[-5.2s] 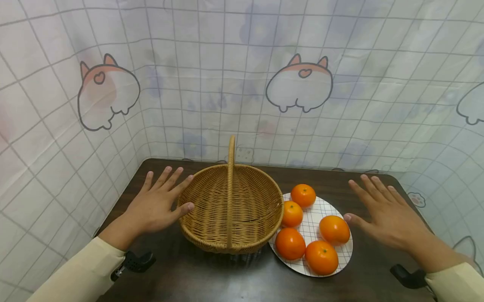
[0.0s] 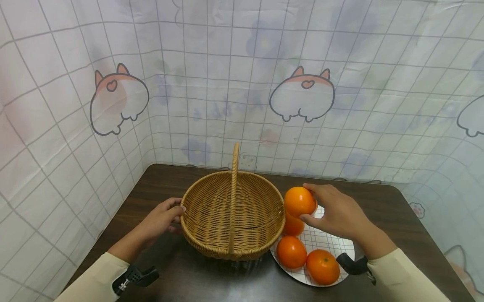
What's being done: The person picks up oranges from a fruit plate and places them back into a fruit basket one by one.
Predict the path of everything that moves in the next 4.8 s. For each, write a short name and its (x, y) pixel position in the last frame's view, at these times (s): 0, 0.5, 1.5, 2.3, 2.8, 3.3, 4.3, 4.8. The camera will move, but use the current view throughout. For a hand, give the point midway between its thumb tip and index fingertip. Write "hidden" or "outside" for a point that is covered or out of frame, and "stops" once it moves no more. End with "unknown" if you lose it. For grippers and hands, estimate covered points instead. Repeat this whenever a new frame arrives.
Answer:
orange: (300, 202) (291, 201) (229, 221) stops
right hand: (300, 199) (292, 199) (284, 201) (302, 213) (312, 225) (318, 237) (321, 255) (319, 260)

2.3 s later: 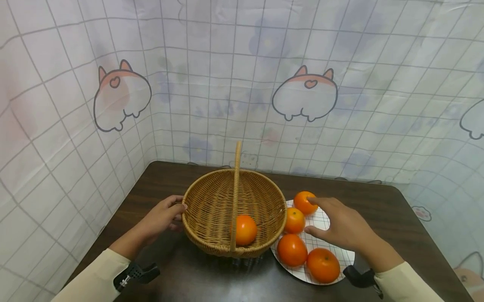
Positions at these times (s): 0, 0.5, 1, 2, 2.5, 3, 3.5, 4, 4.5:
orange: (323, 265) (323, 265) (323, 265) (323, 265) (323, 265) (324, 263) (327, 246) (325, 229) (317, 216)
right hand: (303, 212) (313, 224) (319, 236) (322, 254) (320, 259) (320, 258) (323, 242) (323, 225) (315, 211)

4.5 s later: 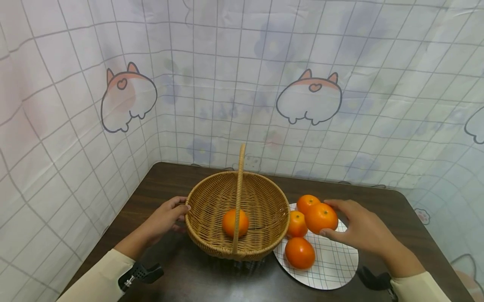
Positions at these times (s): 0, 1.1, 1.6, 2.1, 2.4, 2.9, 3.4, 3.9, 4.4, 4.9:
orange: (321, 219) (300, 205) (291, 205) (287, 206) (285, 206) (247, 231) stops
right hand: (319, 214) (299, 202) (289, 202) (284, 201) (283, 201) (284, 204) (291, 211) (300, 221) (304, 233) (303, 242)

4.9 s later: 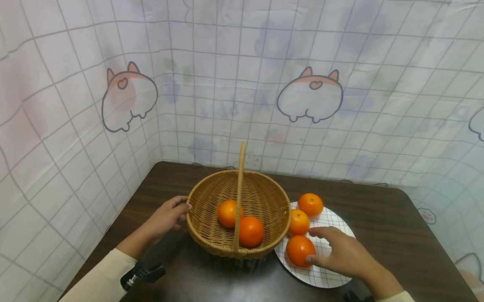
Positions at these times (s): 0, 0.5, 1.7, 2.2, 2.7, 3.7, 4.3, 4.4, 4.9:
orange: (301, 251) (301, 251) (301, 252) (302, 254) (307, 239) (303, 210) (291, 205) (289, 205) (246, 206)
right hand: (304, 240) (302, 244) (299, 249) (299, 249) (305, 235) (302, 208) (290, 202) (288, 202) (283, 201)

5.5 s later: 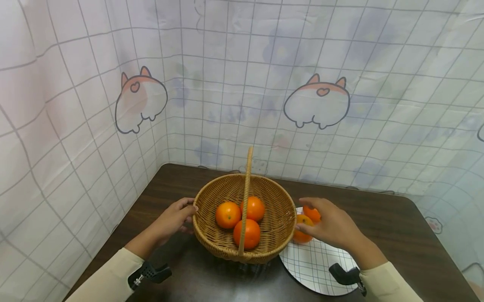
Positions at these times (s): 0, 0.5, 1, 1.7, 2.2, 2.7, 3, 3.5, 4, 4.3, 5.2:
orange: (303, 229) (303, 229) (303, 229) (303, 229) (303, 229) (304, 229) (304, 229) (308, 223) (311, 214) (311, 211) (307, 202)
right hand: (295, 212) (304, 218) (310, 223) (303, 226) (300, 225) (299, 225) (300, 225) (306, 221) (309, 212) (311, 208) (307, 199)

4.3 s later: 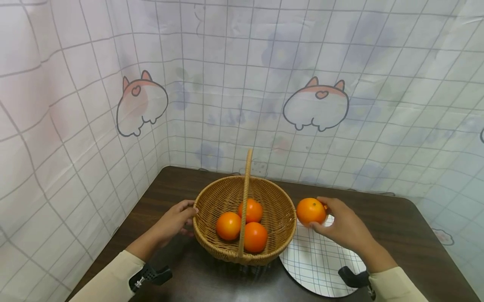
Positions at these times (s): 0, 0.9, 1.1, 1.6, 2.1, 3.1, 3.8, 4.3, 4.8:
orange: (311, 212) (306, 204) (303, 202) (293, 203) (265, 218) stops
right hand: (311, 210) (306, 201) (302, 200) (293, 201) (289, 202) (307, 208) (313, 208) stops

